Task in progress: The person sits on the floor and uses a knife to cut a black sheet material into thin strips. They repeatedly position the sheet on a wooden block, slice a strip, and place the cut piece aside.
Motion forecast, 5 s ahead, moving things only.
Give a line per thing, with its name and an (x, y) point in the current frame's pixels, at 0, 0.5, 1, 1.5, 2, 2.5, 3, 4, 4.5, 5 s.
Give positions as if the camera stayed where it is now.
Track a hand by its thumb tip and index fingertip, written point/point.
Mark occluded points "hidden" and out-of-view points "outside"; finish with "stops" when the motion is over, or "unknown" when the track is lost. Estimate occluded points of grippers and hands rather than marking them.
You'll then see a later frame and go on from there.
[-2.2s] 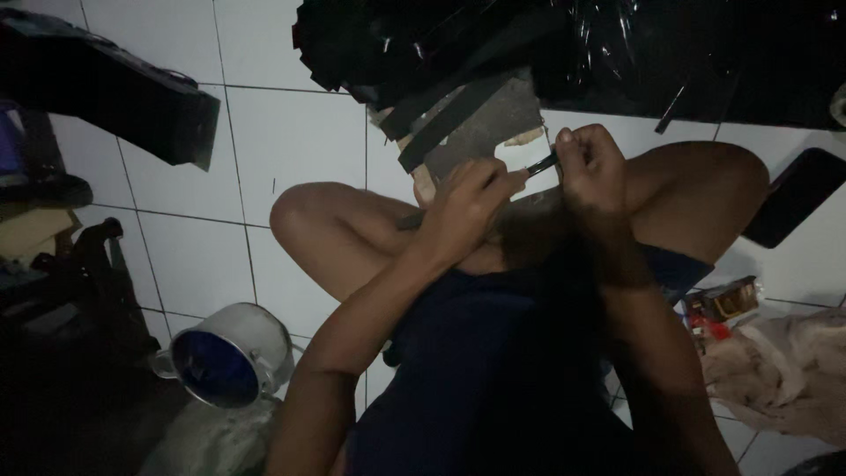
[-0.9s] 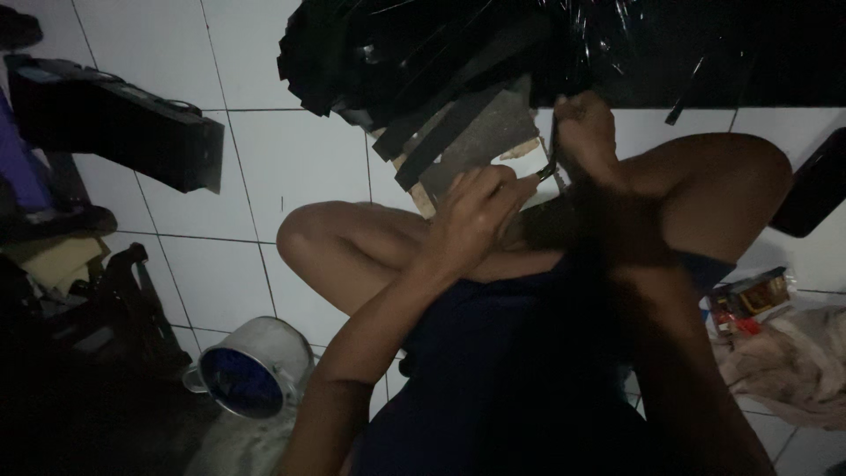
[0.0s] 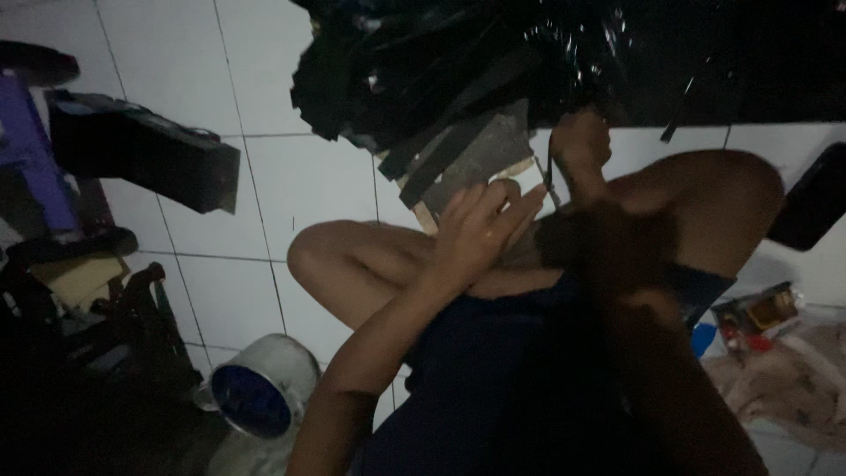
black strip: (549, 178) (567, 149) (595, 170) (522, 221) (528, 198) (525, 192) hidden hidden hidden hidden
left hand: (531, 210)/(546, 188) (537, 208)/(551, 185) (537, 212)/(549, 182) (487, 162)/(499, 153) (543, 212)/(545, 184) (544, 208)/(545, 176) (474, 173)/(470, 144) (461, 220)/(470, 200) (501, 212)/(503, 186) (503, 210)/(504, 199)
right hand: (566, 122)/(569, 134) (612, 100)/(607, 108) outside (571, 318)/(580, 308) (546, 260)/(539, 254) (547, 248)/(541, 246) (595, 91)/(631, 55) (539, 196)/(537, 172) (527, 201)/(519, 183) (536, 204)/(522, 187)

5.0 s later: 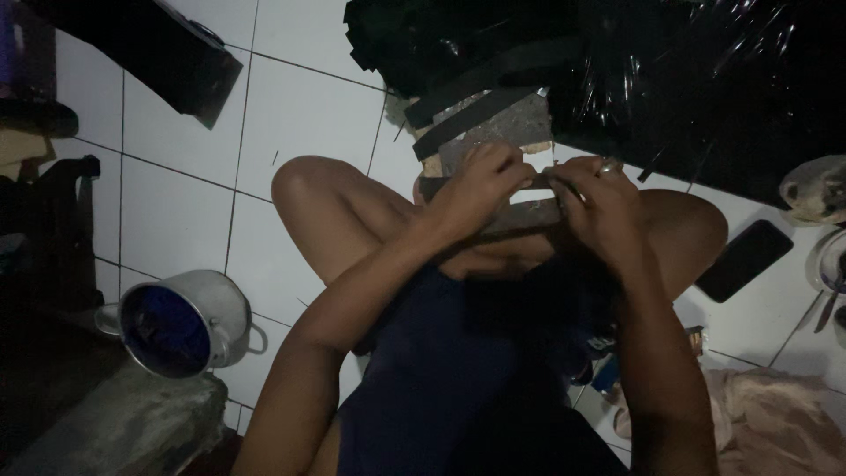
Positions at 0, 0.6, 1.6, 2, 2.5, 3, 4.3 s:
black strip: (529, 182) (542, 182) (551, 180) (553, 182) (557, 182) (553, 183) (591, 218)
left hand: (527, 187)/(531, 176) (513, 198)/(529, 186) (526, 191)/(541, 181) (530, 193)/(543, 183) (538, 191)/(551, 181) (547, 192)/(556, 183) (576, 172)/(587, 164)
right hand: (558, 188)/(550, 169) (576, 185)/(571, 163) (573, 150)/(569, 165) (574, 149)/(570, 163) (578, 147)/(573, 160) (578, 147)/(572, 160) (550, 293)/(563, 282)

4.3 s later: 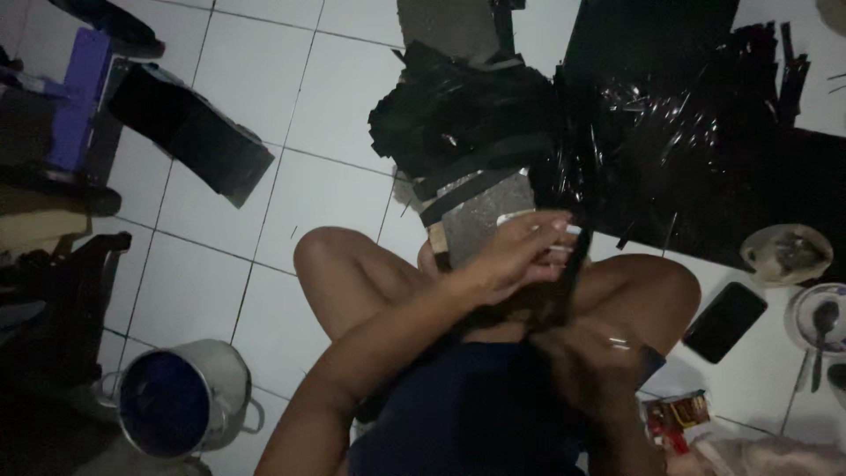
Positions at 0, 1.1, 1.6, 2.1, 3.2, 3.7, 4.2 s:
black strip: (575, 262) (446, 239) (444, 240) (442, 249) (532, 247) (532, 251) (549, 254)
left hand: (558, 222)/(569, 217) (519, 250)/(521, 233) (509, 253)/(521, 243) (514, 257)/(523, 248) (510, 261)/(521, 249) (515, 261)/(524, 250) (534, 257)/(547, 246)
right hand: (543, 331)/(555, 321) (532, 247)/(532, 230) (542, 253)/(534, 238) (554, 253)/(547, 235) (553, 222)/(549, 236) (554, 221)/(556, 232) (568, 221)/(569, 230)

